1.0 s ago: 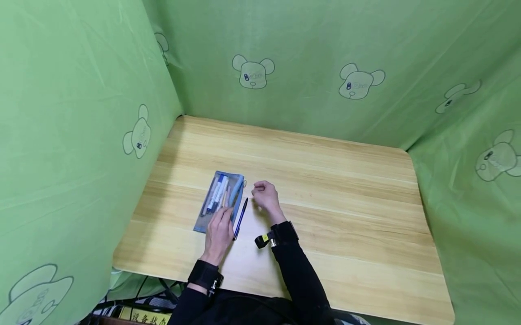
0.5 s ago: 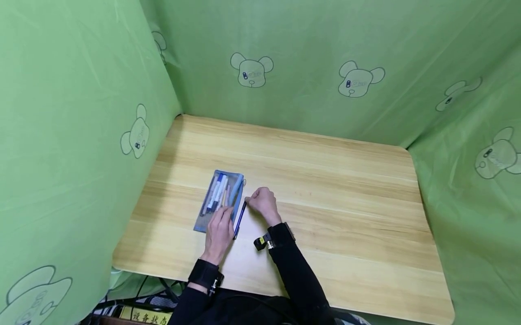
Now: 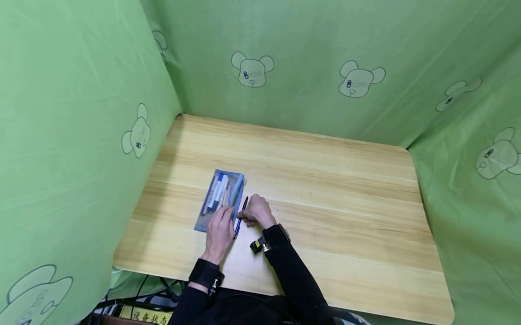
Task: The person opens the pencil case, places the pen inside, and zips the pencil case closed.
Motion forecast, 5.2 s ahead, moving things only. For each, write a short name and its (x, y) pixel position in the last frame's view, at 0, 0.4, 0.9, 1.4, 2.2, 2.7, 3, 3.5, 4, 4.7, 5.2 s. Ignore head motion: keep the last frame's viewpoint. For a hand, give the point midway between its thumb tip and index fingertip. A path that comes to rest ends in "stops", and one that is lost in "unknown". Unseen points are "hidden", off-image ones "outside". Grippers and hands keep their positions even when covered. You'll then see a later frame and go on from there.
blue ballpoint pen: (241, 218) (244, 216) (239, 209) (236, 206) hidden hidden hidden hidden hidden hidden hidden
left hand: (235, 213) (235, 213) (235, 213) (235, 213) (234, 212) (235, 213) (235, 213) (236, 212) (237, 212) (237, 202) (237, 188)
right hand: (243, 217) (247, 217) (243, 210) (238, 201) (238, 199) (239, 199) (239, 199) (239, 198) (241, 194) (247, 178) (247, 178)

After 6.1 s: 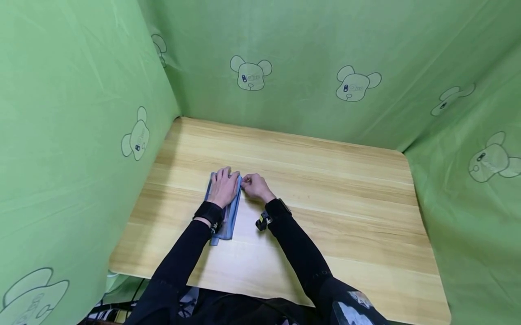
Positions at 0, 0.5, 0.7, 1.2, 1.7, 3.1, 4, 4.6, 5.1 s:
right hand: (244, 184) (244, 186) (245, 186) (246, 186) (246, 187) (246, 187) (243, 192) (241, 196) (240, 199)

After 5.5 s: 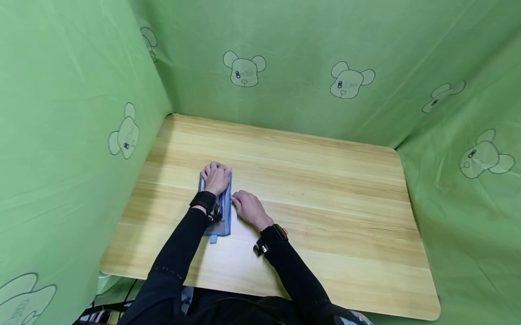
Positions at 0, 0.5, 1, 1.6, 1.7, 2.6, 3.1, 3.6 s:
left hand: (232, 169) (231, 169) (232, 169) (232, 169) (232, 169) (231, 168) (234, 168) (229, 145)
right hand: (235, 201) (235, 208) (236, 215) (236, 225) (236, 226) (235, 238) (241, 227) (292, 180)

